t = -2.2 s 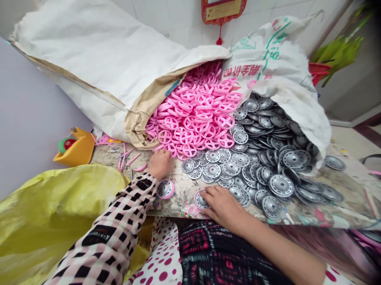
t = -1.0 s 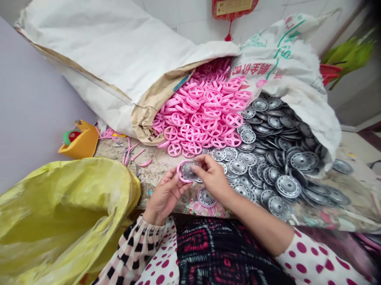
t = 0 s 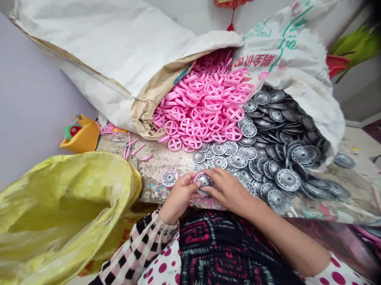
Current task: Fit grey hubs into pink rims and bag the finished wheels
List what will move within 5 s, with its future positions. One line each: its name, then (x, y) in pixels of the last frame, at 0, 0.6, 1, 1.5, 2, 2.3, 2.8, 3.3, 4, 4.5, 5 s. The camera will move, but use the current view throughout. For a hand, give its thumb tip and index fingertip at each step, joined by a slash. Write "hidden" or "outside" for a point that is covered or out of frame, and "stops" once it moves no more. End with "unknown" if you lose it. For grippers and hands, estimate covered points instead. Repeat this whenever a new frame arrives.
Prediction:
pink wheel rim: (203, 184) (206, 189) (197, 188) (187, 186) stops
grey wheel hub: (204, 184) (206, 189) (197, 188) (187, 185) stops
pink wheel rim: hidden hidden hidden hidden (184, 158) (174, 162) (170, 165) (186, 166) (187, 178) (164, 178) (170, 174)
grey wheel hub: hidden hidden hidden hidden hidden (195, 154) (195, 156) (186, 163) (184, 178) (160, 176) (168, 177)
left hand: (205, 183)/(203, 176) (188, 176)/(187, 170) (167, 171)/(165, 166) (165, 172)/(164, 167) (178, 168)/(176, 162) (175, 167)/(172, 166) (168, 167)/(167, 166) (186, 169)/(185, 165) (191, 177)/(189, 170) (167, 174)/(163, 169) unknown
right hand: (204, 189)/(201, 173) (204, 198)/(204, 182) (196, 197)/(195, 183) (190, 167)/(191, 153) (185, 182)/(183, 174) (197, 166)/(193, 163) (199, 160)/(196, 163) (195, 161)/(193, 158) (193, 174)/(187, 165) (200, 175)/(193, 169) (200, 168)/(194, 164)

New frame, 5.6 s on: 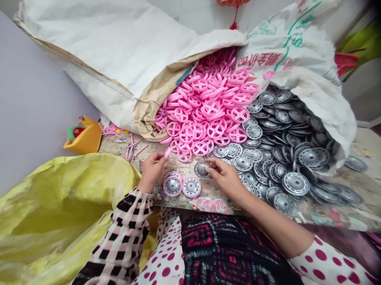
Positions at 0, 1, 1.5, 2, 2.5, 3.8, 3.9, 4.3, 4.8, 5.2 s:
pink wheel rim: (168, 151) (173, 158) (186, 169) (197, 184) (198, 177) (193, 179) stops
grey wheel hub: (202, 169) (202, 174) (198, 169) (197, 185) (198, 176) (193, 177) stops
pink wheel rim: hidden hidden hidden hidden hidden (196, 183) (203, 189) (229, 206) (232, 202) (233, 198)
grey wheel hub: hidden hidden hidden hidden hidden hidden hidden (244, 186) (247, 186) (236, 197)
left hand: (167, 156)/(166, 157) (171, 164)/(170, 164) (178, 168)/(178, 168) (197, 182)/(193, 179) (177, 177)/(175, 169) (194, 183)/(193, 172) (204, 187)/(203, 179) (229, 202)/(228, 198) (232, 200)/(232, 197) (233, 197)/(233, 192)
right hand: (206, 168)/(203, 162) (205, 174)/(203, 167) (203, 171)/(201, 162) (201, 185)/(198, 174) (200, 177)/(199, 170) (206, 199)/(199, 196) (220, 203)/(211, 198) (243, 192)/(242, 180) (255, 184)/(250, 181) (246, 192)/(244, 192)

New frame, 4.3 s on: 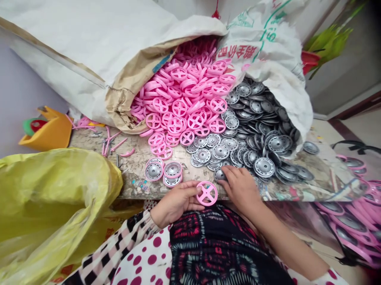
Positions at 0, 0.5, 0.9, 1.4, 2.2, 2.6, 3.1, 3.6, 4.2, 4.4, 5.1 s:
pink wheel rim: (207, 193) (211, 190) (212, 186) (208, 193) (194, 187) stops
grey wheel hub: (221, 174) (224, 174) (213, 184) (208, 194) (195, 185) stops
pink wheel rim: hidden hidden hidden hidden (165, 152) (165, 152) (179, 153) (210, 178) (204, 181) (198, 186) (205, 187)
grey wheel hub: hidden hidden hidden hidden hidden (225, 176) (221, 176) (210, 180) (205, 181) (198, 186) (205, 185)
left hand: (205, 189)/(206, 186) (208, 187)/(209, 184) (209, 184)/(209, 180) (210, 188)/(204, 186) (157, 151)/(158, 150) (161, 149)/(161, 152) (173, 155)/(169, 154) (209, 177)/(205, 172) (195, 172)/(193, 166) (168, 157)/(170, 154) (170, 154)/(169, 157)
right hand: (220, 179)/(220, 169) (229, 171)/(225, 169) (221, 179)/(219, 179) (210, 189)/(207, 181) (200, 184)/(195, 175) (223, 188)/(217, 180) (231, 185)/(220, 178) (217, 178)/(213, 166) (207, 180)/(204, 173) (203, 181)/(200, 176) (245, 188)/(244, 181)

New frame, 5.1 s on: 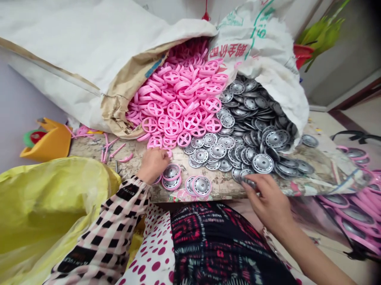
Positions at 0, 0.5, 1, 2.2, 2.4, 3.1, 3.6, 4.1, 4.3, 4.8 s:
pink wheel rim: (168, 154) (196, 166) (224, 185) (186, 167) (196, 182) (200, 188) (191, 184) stops
grey wheel hub: (249, 183) (252, 184) (225, 186) (186, 166) (196, 181) (200, 186) (191, 182) stops
grey wheel hub: hidden hidden hidden (251, 187) (253, 187) (217, 189) (208, 185) (207, 187) (208, 188) (211, 188)
left hand: (167, 156)/(167, 160) (194, 168)/(190, 167) (222, 183)/(218, 180) (187, 169)/(186, 158) (195, 180)/(197, 170) (198, 183)/(198, 172) (187, 183)/(190, 172) (187, 185)/(191, 175) (187, 185)/(191, 175) (179, 171)/(182, 164)
right hand: (243, 186)/(242, 179) (246, 187)/(258, 179) (228, 197)/(227, 176) (247, 192)/(253, 178) (248, 194)/(250, 181) (220, 181)/(219, 185) (211, 177)/(210, 182) (210, 179)/(209, 186) (211, 180)/(210, 186) (214, 180)/(212, 186)

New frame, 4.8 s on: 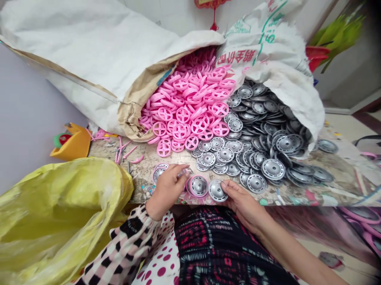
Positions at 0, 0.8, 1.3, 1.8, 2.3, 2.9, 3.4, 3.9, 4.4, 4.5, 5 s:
pink wheel rim: (179, 174) (179, 174) (179, 174) (179, 174) (179, 174) (179, 175) (180, 175) (181, 175) (183, 178) (183, 178) (178, 185)
grey wheel hub: (179, 173) (179, 173) (179, 173) (179, 173) (179, 173) (179, 174) (180, 174) (181, 175) (183, 177) (183, 177) (178, 185)
pink wheel rim: (178, 145) (189, 143) (209, 174) (212, 188) (213, 192) (205, 186) (202, 186) (193, 186) (195, 186) stops
grey wheel hub: (218, 191) (220, 189) (214, 175) (212, 189) (215, 192) (206, 185) (204, 186) (194, 185) (196, 185) stops
left hand: (187, 173)/(189, 166) (186, 149)/(186, 149) (206, 180)/(204, 174) (213, 185)/(208, 182) (215, 189)/(214, 187) (182, 183)/(181, 169) (180, 188)/(184, 173) (181, 186)/(181, 176) (185, 187)/(186, 177) (185, 187)/(186, 178) (181, 192)/(178, 177)
right hand: (221, 183)/(219, 189) (223, 182)/(223, 188) (219, 174)/(220, 171) (216, 187)/(211, 181) (210, 201)/(209, 178) (205, 182)/(203, 173) (191, 196)/(194, 173) (192, 195)/(186, 178) (196, 195)/(189, 177) stops

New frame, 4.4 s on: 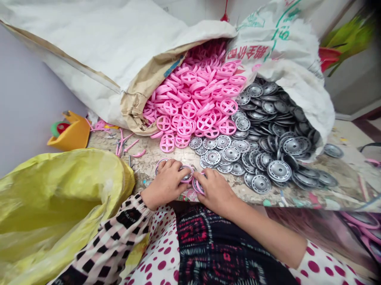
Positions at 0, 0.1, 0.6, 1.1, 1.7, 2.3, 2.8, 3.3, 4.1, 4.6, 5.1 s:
pink wheel rim: (186, 174) (186, 175) (181, 181) (183, 181) (184, 184) (179, 184) hidden hidden hidden hidden hidden
grey wheel hub: (186, 173) (186, 174) (181, 181) (183, 181) (184, 184) hidden hidden hidden hidden hidden hidden
pink wheel rim: (199, 184) (200, 184) (201, 183) (201, 182) (201, 182) (203, 183) (198, 184) (168, 183) (61, 208) hidden hidden
grey wheel hub: (200, 183) (201, 183) (202, 182) (201, 182) (201, 182) (204, 183) (202, 184) (171, 182) (67, 205) hidden hidden
left hand: (188, 184)/(190, 174) (189, 184)/(190, 174) (184, 189)/(182, 174) (187, 189)/(188, 171) (190, 193)/(190, 175) (190, 190)/(187, 175) (180, 173)/(192, 172) (151, 178)/(158, 171) outside/(24, 211) (132, 198)/(140, 188) (171, 174)/(168, 159)
right hand: (199, 192)/(193, 174) (200, 193)/(194, 174) (201, 192)/(195, 174) (200, 192)/(195, 174) (200, 192)/(195, 173) (202, 191)/(197, 173) (188, 193)/(184, 170) (157, 197)/(144, 178) (17, 191)/(47, 188) (162, 161)/(162, 159) (183, 178)/(179, 178)

